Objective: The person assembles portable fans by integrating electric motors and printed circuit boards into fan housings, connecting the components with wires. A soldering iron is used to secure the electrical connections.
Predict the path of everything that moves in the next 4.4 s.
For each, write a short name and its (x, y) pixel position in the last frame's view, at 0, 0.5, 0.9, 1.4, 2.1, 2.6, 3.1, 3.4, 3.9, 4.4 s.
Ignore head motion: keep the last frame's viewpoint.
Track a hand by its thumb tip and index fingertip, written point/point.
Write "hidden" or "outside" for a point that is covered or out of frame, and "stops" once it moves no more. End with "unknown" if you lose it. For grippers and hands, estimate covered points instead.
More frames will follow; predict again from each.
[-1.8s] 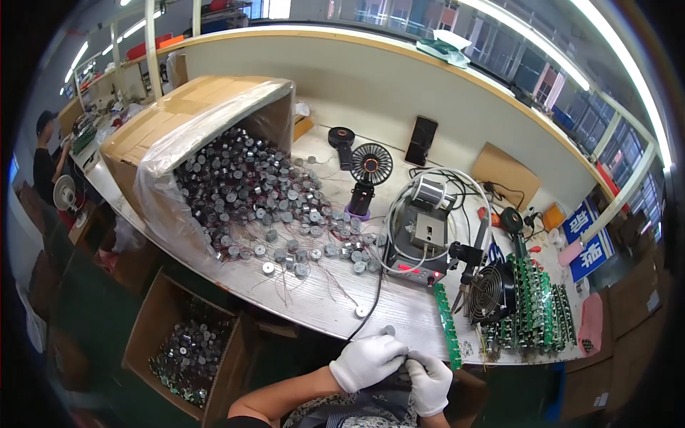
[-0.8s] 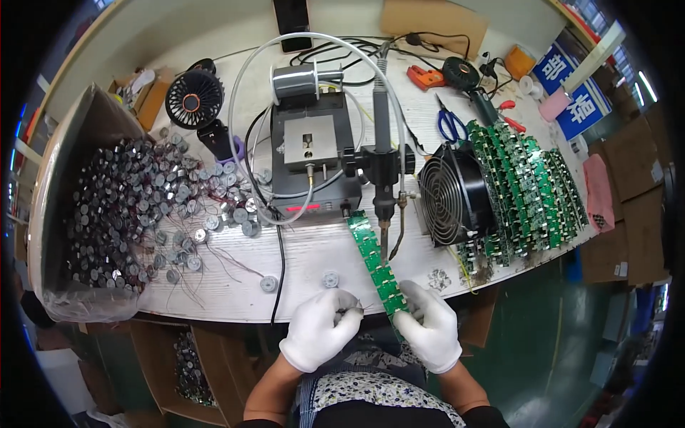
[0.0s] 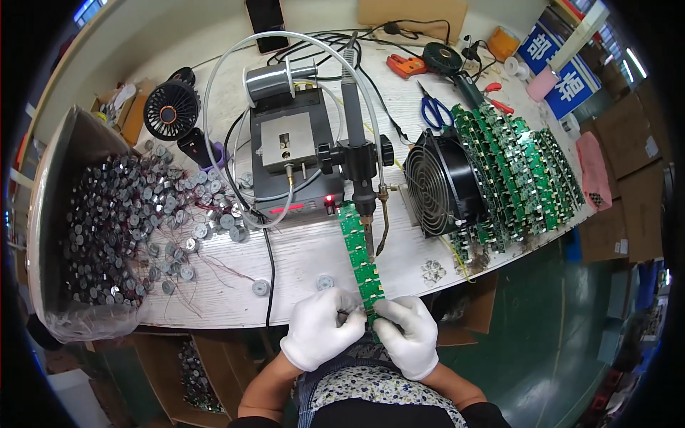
long green circuit board strip: (362, 260) (385, 269) (382, 236) (379, 211) (387, 195) (394, 188) (393, 188) (389, 193) stops
left hand: (360, 313)/(350, 311) (362, 306)/(352, 305) (353, 300)/(347, 296) (350, 287)/(347, 286) (356, 270)/(351, 275) (360, 265)/(353, 267) (359, 267)/(351, 265) (357, 267)/(351, 265) (354, 276)/(349, 273) (351, 275)/(347, 272)
right hand: (378, 323)/(380, 305) (392, 326)/(396, 307) (382, 307)/(389, 278) (376, 292)/(388, 256) (377, 279)/(394, 241) (382, 274)/(398, 234) (379, 275)/(398, 237) (379, 274)/(393, 237) (379, 280)/(393, 242) (379, 280)/(393, 242)

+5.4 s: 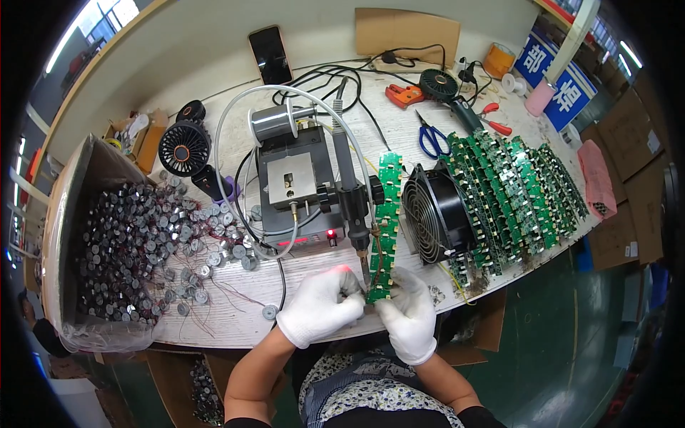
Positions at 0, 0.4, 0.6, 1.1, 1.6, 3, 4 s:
long green circuit board strip: (386, 229) (378, 243) (379, 255) (375, 262) (375, 270) (388, 230) (389, 233)
small silver motor with wires: hidden hidden (344, 294) (330, 291) stops
left hand: (354, 300)/(351, 298) (355, 306)/(352, 307) (329, 311)/(327, 305) (276, 316)/(268, 304) (279, 315)/(274, 308) (354, 292)/(352, 293) (352, 294)/(349, 293)
right hand: (379, 303)/(392, 269) (377, 308)/(388, 277) (381, 316)/(390, 289) (378, 324)/(380, 306) (380, 322)/(378, 309) (376, 301)/(389, 277) (375, 301)/(387, 278)

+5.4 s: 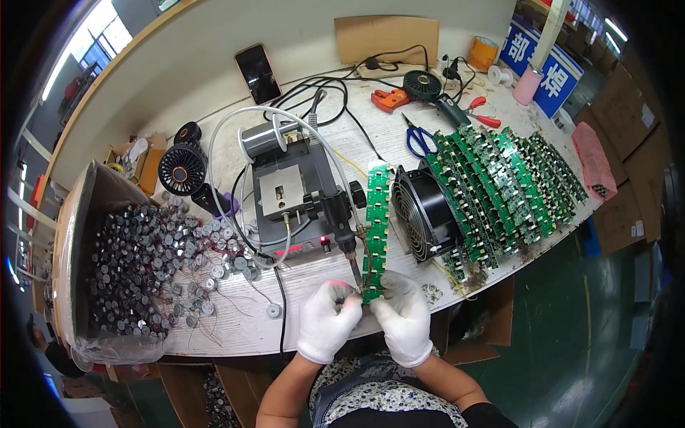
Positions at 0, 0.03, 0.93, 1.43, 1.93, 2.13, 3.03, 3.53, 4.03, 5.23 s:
long green circuit board strip: (376, 233) (376, 233) (371, 266) (361, 272) stops
black handheld fan: (187, 135) (187, 135) (187, 135) (187, 135) (187, 135) (188, 145) (182, 150) (141, 128) (129, 147) (278, 323)
left hand: (355, 297)/(350, 296) (354, 298)/(350, 297) (339, 318)/(333, 316) (250, 294)/(247, 289) (189, 164)/(184, 167) (198, 162)/(192, 150) (184, 170)/(183, 177) (161, 170)/(134, 165) (159, 206)/(125, 193) (316, 365)/(261, 351)
right hand: (374, 303)/(384, 278) (374, 303)/(384, 278) (376, 323)/(378, 305) (404, 304)/(402, 294) (407, 304)/(405, 297) (404, 309)/(401, 303) (406, 309)/(403, 303) (408, 302)/(405, 296) (409, 304)/(405, 300) (289, 358)/(284, 350)

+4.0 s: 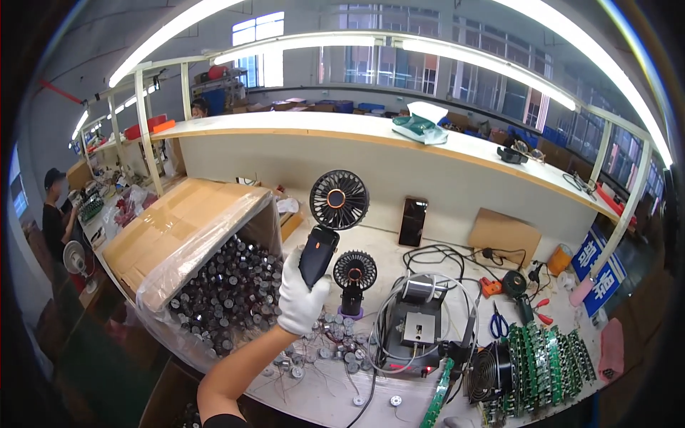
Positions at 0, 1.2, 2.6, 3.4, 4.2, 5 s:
black handheld fan: (331, 223) (367, 407) (349, 406) stops
left hand: (320, 279)/(296, 247) outside/(331, 420) outside/(336, 422) stops
right hand: (450, 425)/(450, 421) outside/(345, 427) outside/(355, 424) outside/(353, 425) stops

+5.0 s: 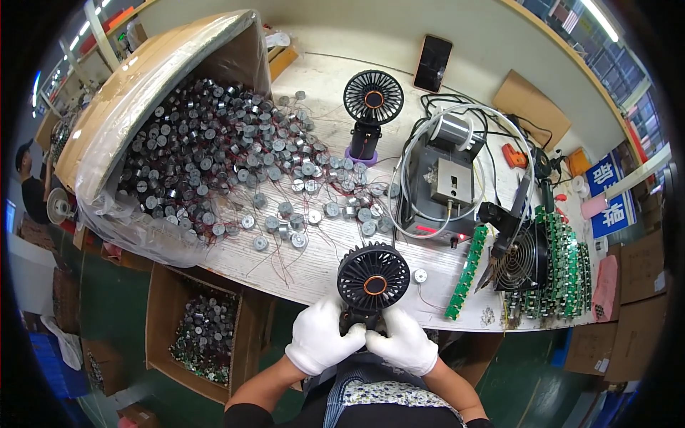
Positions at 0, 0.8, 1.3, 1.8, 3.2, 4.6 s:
black handheld fan: (370, 290) (370, 288) (370, 288) (371, 287) (287, 128) (337, 77)
left hand: (361, 324)/(348, 307) (359, 324)/(347, 308) (359, 324)/(347, 307) (360, 324)/(347, 309) (287, 154)/(271, 146) (306, 69)/(298, 65)
right hand: (365, 333)/(365, 314) (364, 333)/(365, 317) (363, 333)/(366, 316) (364, 333)/(367, 318) (365, 325)/(360, 296) (362, 330)/(345, 310)

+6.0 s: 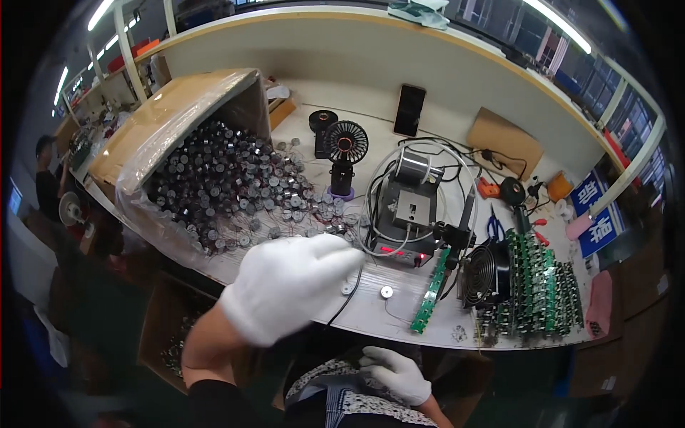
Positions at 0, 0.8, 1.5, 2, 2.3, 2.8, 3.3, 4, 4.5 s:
long green circuit board strip: (431, 290) (429, 290) (426, 296) (420, 308) (417, 311) (413, 312) (420, 299) (417, 298) (420, 305)
small silver motor with wires: (386, 292) (386, 292) (386, 292) (386, 292) (386, 292) (375, 289) (365, 286) (363, 285) (369, 289)
left hand: (335, 281)/(354, 265) (310, 275)/(311, 271) (310, 274)/(313, 270) (319, 263)/(319, 258) (351, 258)/(350, 253) (390, 301)/(390, 296) (397, 316)/(395, 313) (393, 321)/(389, 318) (385, 320)/(385, 317)
right hand: (370, 369)/(365, 350) (410, 329)/(437, 305) (421, 344)/(438, 319) (419, 340)/(433, 315) (417, 342)/(422, 324) (412, 341)/(415, 329) (416, 339)/(420, 327) (414, 343)/(413, 332) (412, 349)/(414, 335)

